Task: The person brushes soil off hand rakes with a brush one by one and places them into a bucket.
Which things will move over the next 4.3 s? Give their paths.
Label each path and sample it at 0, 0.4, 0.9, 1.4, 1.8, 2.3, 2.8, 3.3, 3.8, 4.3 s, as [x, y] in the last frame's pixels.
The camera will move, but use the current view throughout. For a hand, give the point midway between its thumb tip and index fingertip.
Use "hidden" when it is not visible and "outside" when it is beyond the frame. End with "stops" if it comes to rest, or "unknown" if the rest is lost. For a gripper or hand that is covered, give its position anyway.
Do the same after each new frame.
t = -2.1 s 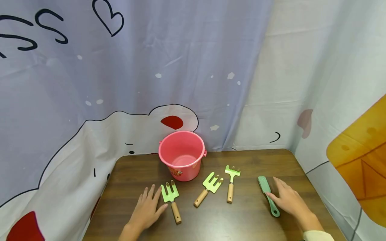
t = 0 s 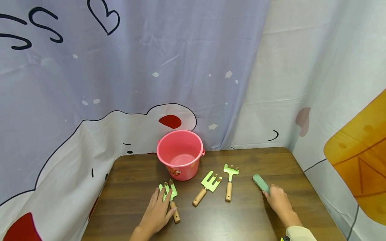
green cleaning brush: [265, 189] [265, 186] [261, 178] [258, 173] [258, 166] [258, 165] [259, 165] [260, 167] [261, 170] [262, 171]
green three-pronged hand rake with wooden handle: [171, 199] [171, 199] [171, 199] [171, 199] [171, 199] [171, 199] [169, 195] [163, 197] [158, 196] [156, 193]
left hand: [174, 197] [173, 194] [169, 186] [167, 183] [168, 191] [172, 197] [173, 202] [161, 202] [155, 204] [154, 200]
right hand: [266, 191] [264, 186] [261, 180] [258, 174] [258, 168] [258, 166] [259, 167] [259, 169] stops

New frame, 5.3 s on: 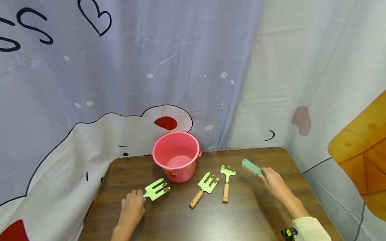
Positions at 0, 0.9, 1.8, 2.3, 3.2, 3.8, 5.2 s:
green cleaning brush: [259, 171] [256, 171] [249, 172] [242, 173] [231, 174] [223, 179] [229, 176]
green three-pronged hand rake with wooden handle: [148, 194] [161, 189] [183, 177] [193, 173] [203, 172] [205, 172] [201, 174]
left hand: [144, 197] [155, 191] [178, 179] [187, 174] [195, 174] [198, 174] [196, 177]
right hand: [258, 172] [256, 170] [249, 172] [242, 173] [231, 174] [224, 181] [230, 179]

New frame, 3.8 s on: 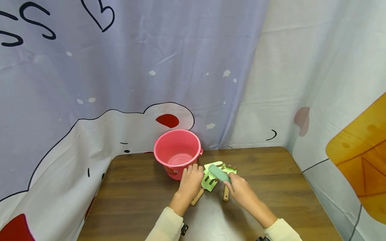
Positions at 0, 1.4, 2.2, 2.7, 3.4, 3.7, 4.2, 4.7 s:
green cleaning brush: [224, 177] [230, 175] [237, 174] [236, 173] [221, 180] [222, 179] [229, 178] [239, 176]
right hand: [225, 179] [231, 178] [238, 177] [237, 176] [221, 182] [222, 181] [230, 179] [239, 179]

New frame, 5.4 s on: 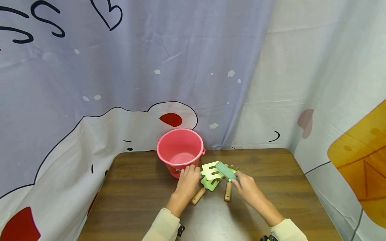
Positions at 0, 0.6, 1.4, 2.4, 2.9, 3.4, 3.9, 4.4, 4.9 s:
green cleaning brush: [232, 175] [222, 179] [231, 175] [237, 172] [226, 177] [230, 176] [233, 174] [240, 176] [243, 176]
right hand: [232, 177] [223, 182] [232, 176] [237, 174] [227, 179] [230, 177] [233, 176] [241, 177] [244, 177]

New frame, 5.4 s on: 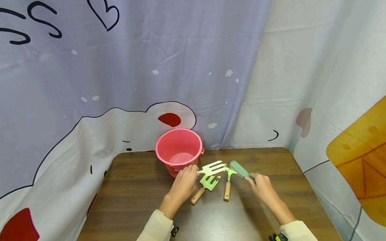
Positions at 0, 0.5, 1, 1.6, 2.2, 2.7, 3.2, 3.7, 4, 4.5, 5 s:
green cleaning brush: [245, 173] [245, 173] [246, 173] [243, 172] [227, 175] [217, 175] [220, 173] [226, 171] [227, 171] [234, 173] [237, 171]
right hand: [246, 175] [246, 173] [247, 174] [244, 172] [228, 176] [218, 177] [221, 177] [227, 174] [229, 174] [234, 175] [238, 174]

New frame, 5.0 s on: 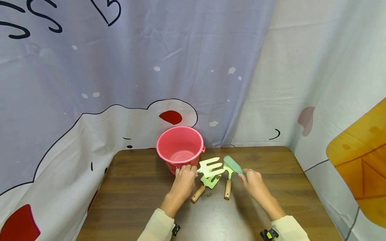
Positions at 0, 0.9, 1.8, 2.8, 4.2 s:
green cleaning brush: [238, 170] [219, 173] [230, 169] [238, 170] [233, 170]
right hand: [239, 172] [221, 176] [231, 172] [239, 172] [235, 171]

